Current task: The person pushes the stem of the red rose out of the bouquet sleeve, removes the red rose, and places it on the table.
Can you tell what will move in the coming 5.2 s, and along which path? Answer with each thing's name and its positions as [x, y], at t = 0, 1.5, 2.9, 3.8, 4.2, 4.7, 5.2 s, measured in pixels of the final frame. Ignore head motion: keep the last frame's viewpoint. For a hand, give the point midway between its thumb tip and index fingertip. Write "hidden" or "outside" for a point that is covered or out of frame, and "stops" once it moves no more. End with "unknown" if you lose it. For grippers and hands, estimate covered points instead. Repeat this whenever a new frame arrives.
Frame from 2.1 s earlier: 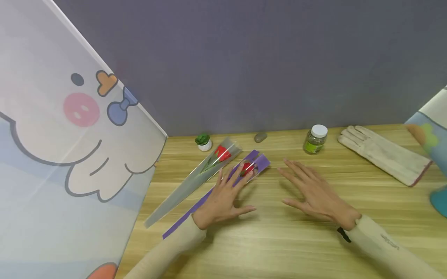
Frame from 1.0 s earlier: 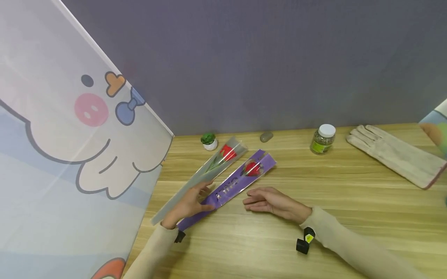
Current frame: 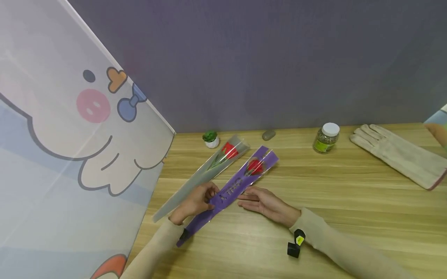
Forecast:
purple bouquet sleeve: [230, 191] [265, 180] [270, 177] [279, 168] [283, 160] [288, 154] [293, 150]
long-stemmed red rose: [256, 166] [282, 139] [285, 137] [300, 129] [306, 121] [315, 115] [324, 115]
left hand: [214, 205] [257, 196] [264, 194] [264, 196] [266, 201] [268, 205] [269, 206]
right hand: [247, 193] [275, 178] [273, 175] [286, 166] [290, 158] [297, 152] [300, 148]

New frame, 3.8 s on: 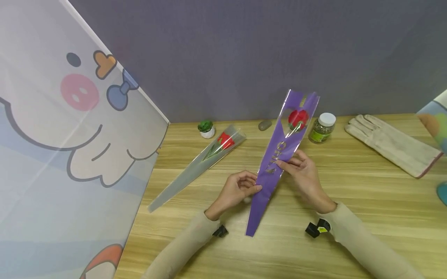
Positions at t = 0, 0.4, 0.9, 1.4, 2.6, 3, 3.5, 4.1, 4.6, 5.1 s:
purple bouquet sleeve: [277, 160] [281, 152] [286, 146] [292, 142] [288, 146] [286, 147] [284, 148] [284, 149] [285, 144] [292, 141]
long-stemmed red rose: [298, 120] [305, 112] [313, 107] [322, 107] [320, 103] [319, 103] [320, 103] [325, 100] [325, 93] [336, 88]
left hand: [261, 188] [263, 192] [265, 196] [266, 197] [270, 195] [270, 194] [270, 193] [271, 191] [270, 191] [267, 198]
right hand: [283, 157] [287, 150] [294, 144] [298, 140] [289, 147] [286, 150] [284, 152] [284, 153] [284, 150] [291, 146]

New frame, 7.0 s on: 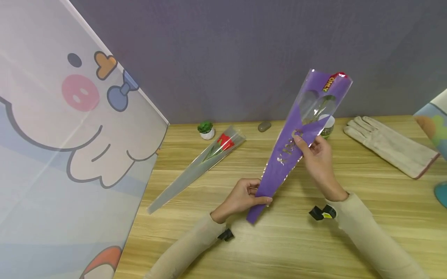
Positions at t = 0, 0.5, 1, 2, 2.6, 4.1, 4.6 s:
purple bouquet sleeve: [291, 142] [292, 144] [291, 147] [283, 152] [282, 156] [289, 157] [287, 160]
long-stemmed red rose: [337, 81] [341, 85] [339, 86] [335, 90] [338, 93] [361, 80] [365, 81]
right hand: [301, 135] [304, 133] [303, 134] [293, 144] [291, 148] [302, 145] [298, 147]

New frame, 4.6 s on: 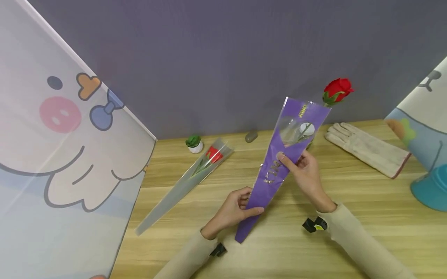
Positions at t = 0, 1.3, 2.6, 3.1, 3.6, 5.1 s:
purple bouquet sleeve: [274, 167] [261, 183] [258, 184] [257, 190] [255, 195] [254, 198]
long-stemmed red rose: [337, 91] [312, 108] [318, 113] [320, 112] [312, 119] [330, 106]
left hand: [263, 209] [264, 196] [258, 200] [259, 200] [263, 198] [253, 195]
right hand: [283, 155] [272, 165] [307, 128] [306, 129] [299, 140] [315, 126]

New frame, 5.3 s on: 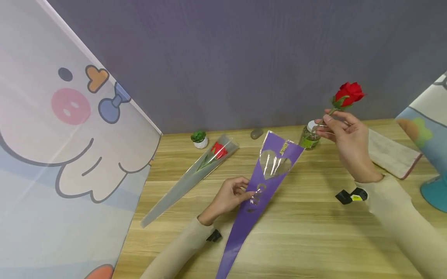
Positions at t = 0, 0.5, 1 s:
purple bouquet sleeve: [256, 197] [251, 197] [243, 202]
long-stemmed red rose: [348, 95] [408, 57] [403, 75]
left hand: [255, 195] [247, 197] [241, 198]
right hand: [331, 115] [380, 78] [433, 53]

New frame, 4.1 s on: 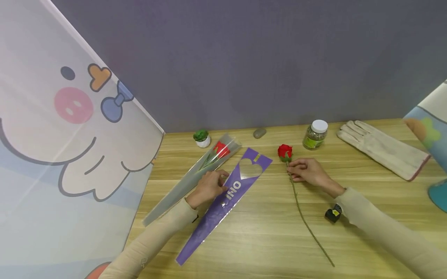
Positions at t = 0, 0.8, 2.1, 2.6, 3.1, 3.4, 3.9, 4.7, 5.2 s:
red flower in clear sleeve: [194, 174] [194, 174] [194, 174] [194, 174] [194, 174] [196, 174] [195, 176] [197, 175] [206, 173]
left hand: [227, 184] [227, 186] [205, 175] [189, 174] [187, 175] [187, 177] [187, 179] [188, 177] [199, 176]
right hand: [291, 169] [296, 169] [262, 171] [228, 178] [212, 177] [210, 178] [210, 178] [209, 175] [212, 170]

